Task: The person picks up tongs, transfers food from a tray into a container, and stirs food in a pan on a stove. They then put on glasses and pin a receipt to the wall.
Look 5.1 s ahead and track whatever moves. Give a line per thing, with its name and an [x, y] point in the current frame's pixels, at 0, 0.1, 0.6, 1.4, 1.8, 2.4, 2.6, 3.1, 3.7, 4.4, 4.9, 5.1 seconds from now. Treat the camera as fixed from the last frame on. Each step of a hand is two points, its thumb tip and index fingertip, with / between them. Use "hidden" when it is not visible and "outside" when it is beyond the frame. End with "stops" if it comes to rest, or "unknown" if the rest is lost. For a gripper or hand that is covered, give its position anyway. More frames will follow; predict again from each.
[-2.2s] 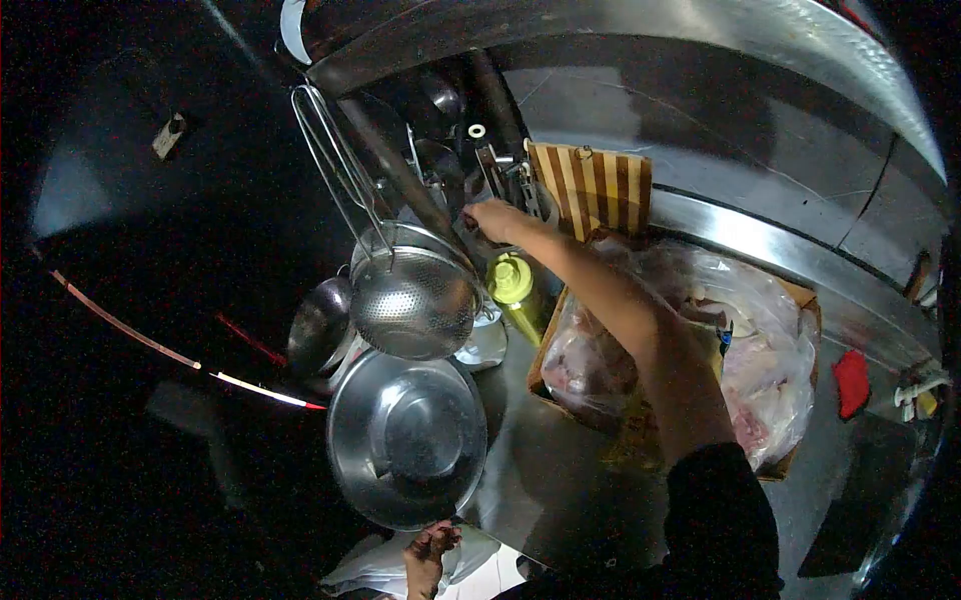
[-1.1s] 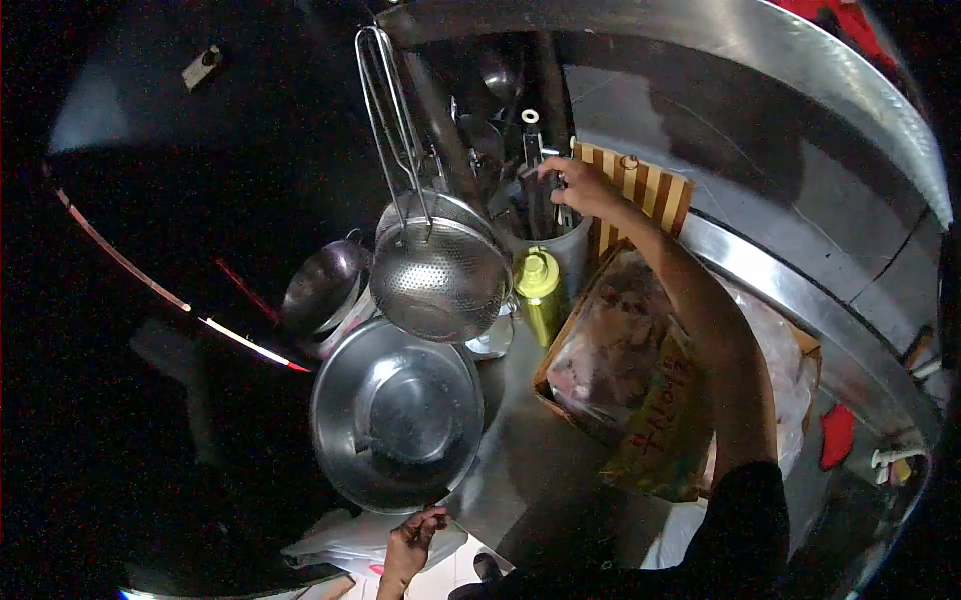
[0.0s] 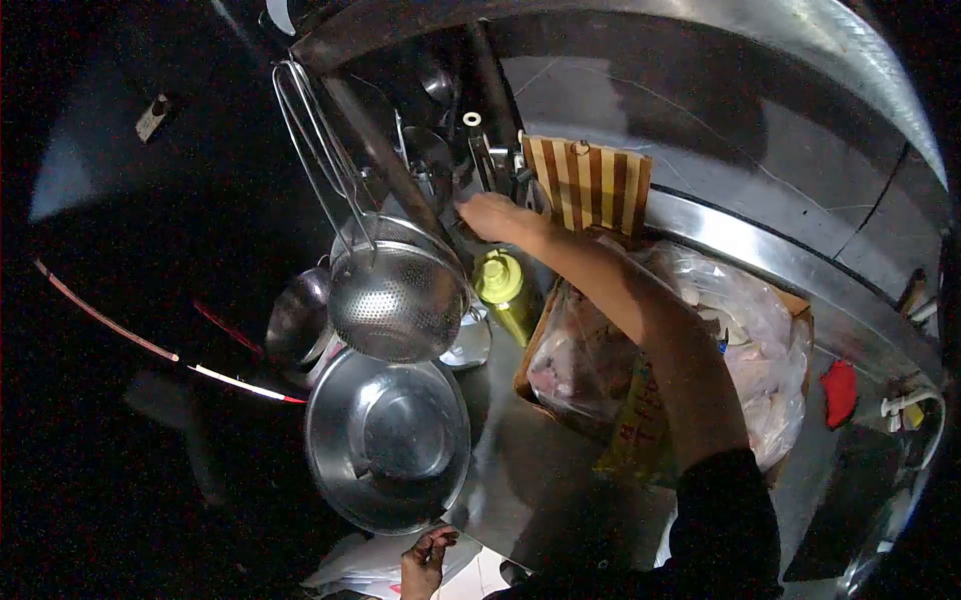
short steel tongs: hidden hidden [474, 175] [488, 453] [464, 481] [423, 519] [429, 502] [478, 476] [424, 510] [424, 521] stops
long steel tongs: hidden hidden hidden hidden [500, 208] [488, 147] [518, 175] [478, 398] [422, 471] [421, 480] stops
left hand: [438, 533]/[447, 526] [440, 535]/[447, 528] [442, 537]/[449, 530] [483, 451]/[528, 435] [477, 486]/[495, 482] [457, 512]/[460, 496] [465, 498]/[468, 480] [536, 489]/[517, 458] [466, 518]/[459, 502] [467, 524]/[463, 506] [470, 528]/[456, 505] [469, 529]/[452, 506]
right hand: [470, 215]/[469, 215] [469, 218]/[465, 213] [454, 146]/[447, 121] [506, 569]/[467, 569] [515, 206]/[512, 185] [471, 113]/[501, 74] [507, 166]/[535, 58] [445, 316]/[425, 307] [516, 160]/[492, 157] [495, 171]/[486, 170] [484, 171]/[493, 183] [490, 169]/[496, 181]

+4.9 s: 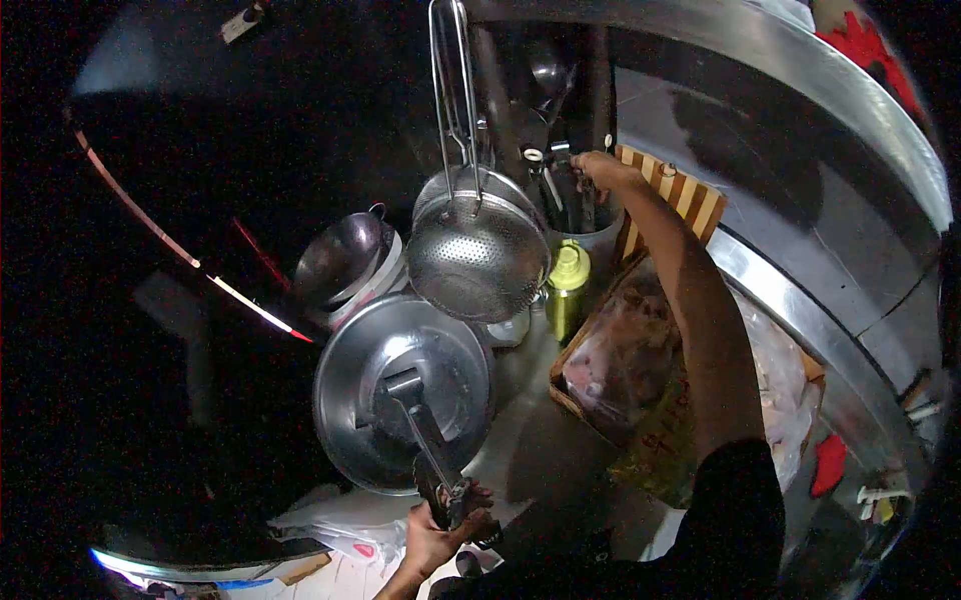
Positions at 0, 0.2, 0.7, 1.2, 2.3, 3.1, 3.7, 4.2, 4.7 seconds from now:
short steel tongs: [432, 492] [431, 492] [420, 483] [421, 494] [395, 485] [394, 482] [386, 481] [390, 485] [352, 538]
long steel tongs: [437, 453] [433, 451] [422, 449] [416, 449] [417, 455] [409, 444] [397, 447] [396, 448] [349, 509]
black-tipped tongs with ring: [547, 184] [547, 184] [547, 184] [547, 184] [600, 195] [654, 163] [639, 159] [605, 170] [511, 501]
left hand: [481, 509]/[472, 483] [479, 510]/[467, 482] [475, 501]/[465, 475] [469, 500]/[455, 475] [456, 506]/[439, 484] [446, 492]/[431, 479] [437, 496]/[418, 480] [429, 484]/[412, 477] [386, 559]/[366, 528]
right hand: [570, 158]/[575, 172] [575, 159]/[577, 171] [609, 195]/[595, 180] [569, 154]/[594, 118] [593, 193]/[598, 168] [717, 118]/[709, 121] [647, 115]/[658, 125] [642, 142]/[658, 125] [760, 283]/[778, 178]

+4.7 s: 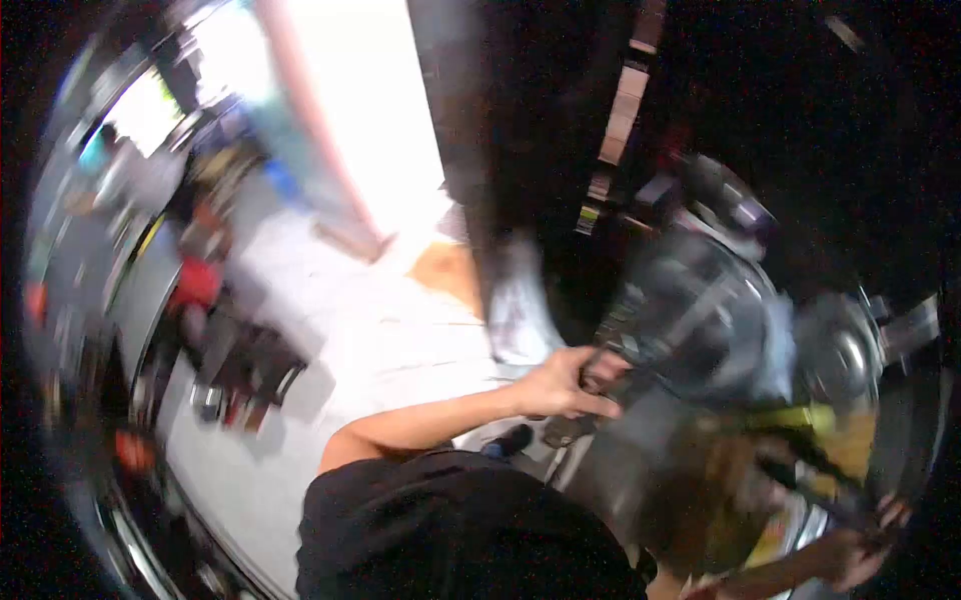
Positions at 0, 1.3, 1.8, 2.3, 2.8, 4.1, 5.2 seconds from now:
short steel tongs: [601, 357] hidden [102, 469] [83, 425] [77, 370] [82, 373] [108, 271]
long steel tongs: [646, 348] hidden [167, 464] [136, 417] [124, 379] [113, 397] hidden
black-tipped tongs with ring: [823, 492] [139, 476] [114, 451] [99, 369] [97, 340] [95, 358] hidden
left hand: [612, 407]/[618, 366] [154, 502]/[150, 500] [121, 477]/[117, 473] [98, 425]/[99, 425] [91, 370]/[91, 371] [85, 385]/[84, 375] [123, 270]/[123, 264]

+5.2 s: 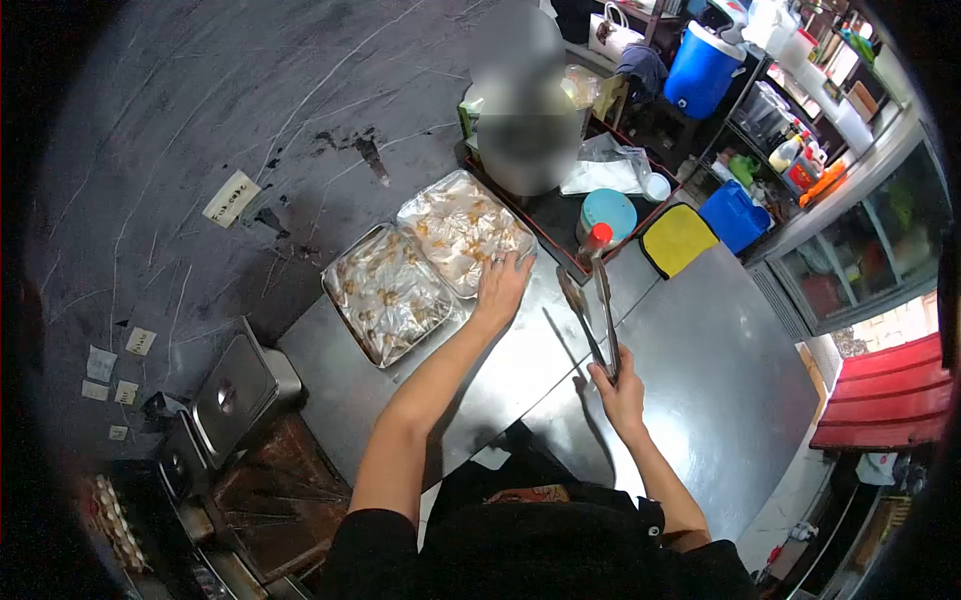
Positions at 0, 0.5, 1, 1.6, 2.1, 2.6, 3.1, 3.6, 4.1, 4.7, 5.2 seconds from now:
short steel tongs: [593, 318] [549, 283] [515, 256] [528, 256] [520, 262] [523, 271] stops
long steel tongs: hidden [270, 497] [270, 497] [270, 497] [270, 497] [270, 497] [270, 497] [271, 504] [261, 524] stops
black-tipped tongs with ring: hidden hidden hidden hidden hidden hidden [304, 485] [304, 485] [285, 482] [298, 482] [284, 486]
clear plastic sheet with orange smears: [466, 229] [449, 207] [462, 222] [462, 220] [469, 225] [468, 230] stops
left hand: [521, 269]/[530, 253] [472, 234]/[484, 215] [507, 263]/[525, 235] [509, 273]/[526, 241] [509, 275]/[531, 246] [504, 274]/[519, 251] [371, 453]/[360, 432] [296, 558]/[281, 550] [296, 571]/[287, 565] [282, 528]/[264, 522] [258, 517]/[250, 534]
right hand: [593, 363]/[615, 345] [569, 314]/[577, 291] [527, 276]/[538, 248] [541, 228]/[545, 220] [538, 227]/[548, 216] [524, 288]/[535, 262] [439, 353]/[435, 323] [294, 532]/[275, 524] [316, 489]/[297, 470] [324, 496]/[327, 472] [315, 500]/[310, 479]

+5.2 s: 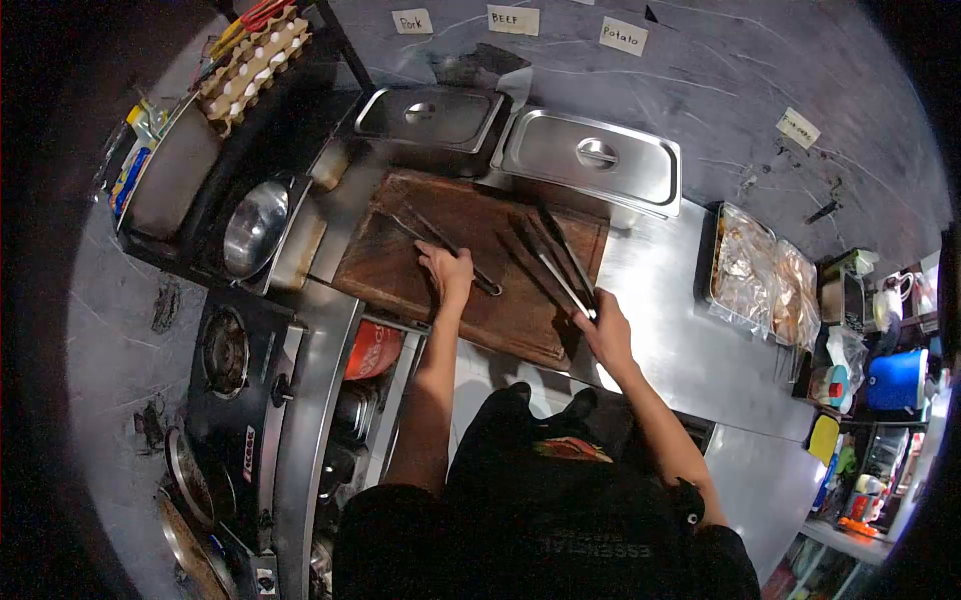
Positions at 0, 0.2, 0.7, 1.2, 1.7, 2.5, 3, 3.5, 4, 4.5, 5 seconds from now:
long steel tongs: [441, 247] [436, 248] [523, 225] [771, 397] [744, 383] [757, 317] [750, 342] stops
black-tipped tongs with ring: [560, 264] [531, 253] [564, 268] [564, 268] [564, 268] [564, 268] [564, 268] [564, 268] [535, 247] [532, 270] [540, 276]
clear plastic sheet with brown smears: [745, 268] [745, 268] [745, 268] [745, 268] [754, 247] [758, 258] stops
left hand: [460, 242]/[415, 240] [445, 252]/[406, 242] [541, 308]/[538, 275] [747, 335]/[762, 330] [778, 284]/[785, 282] [764, 319]/[787, 315] [745, 329]/[777, 322] [615, 265]/[633, 247] [438, 110]/[448, 102] [570, 190]/[583, 175] [530, 173]/[543, 162]
right hand: [581, 308]/[593, 290] [550, 285]/[570, 262] [553, 299]/[560, 271] [747, 427]/[754, 428] [738, 428]/[751, 419] [753, 321]/[766, 312] [761, 326]/[789, 320] [733, 304]/[747, 281] [581, 278]/[590, 253] [548, 297]/[565, 272] [554, 322]/[575, 302]

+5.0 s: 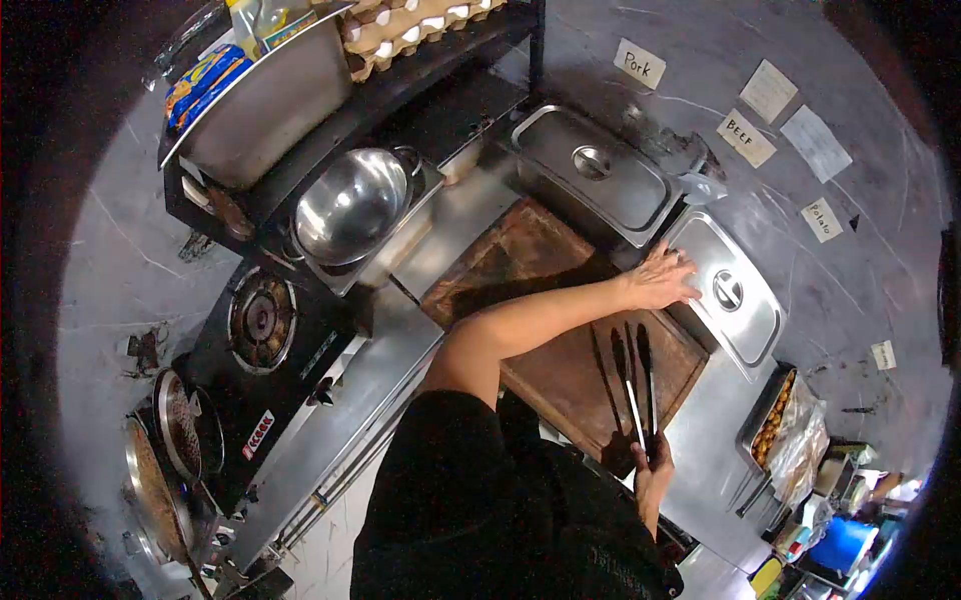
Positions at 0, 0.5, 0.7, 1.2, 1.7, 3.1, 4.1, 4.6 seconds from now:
black-tipped tongs with ring: [638, 390] [659, 347] [661, 251] [636, 153] [730, 266] [703, 237] hidden hidden
left hand: [682, 299]/[697, 293] [588, 182]/[598, 172] [577, 191]/[580, 178] [557, 187]/[565, 173] [596, 152]/[600, 149] [661, 279]/[679, 279] outside outside
right hand: [636, 442]/[657, 427] [663, 408]/[675, 394] [690, 313]/[710, 295] [664, 192]/[675, 185] [759, 307]/[768, 294] [766, 357]/[768, 360] outside outside/[362, 599]

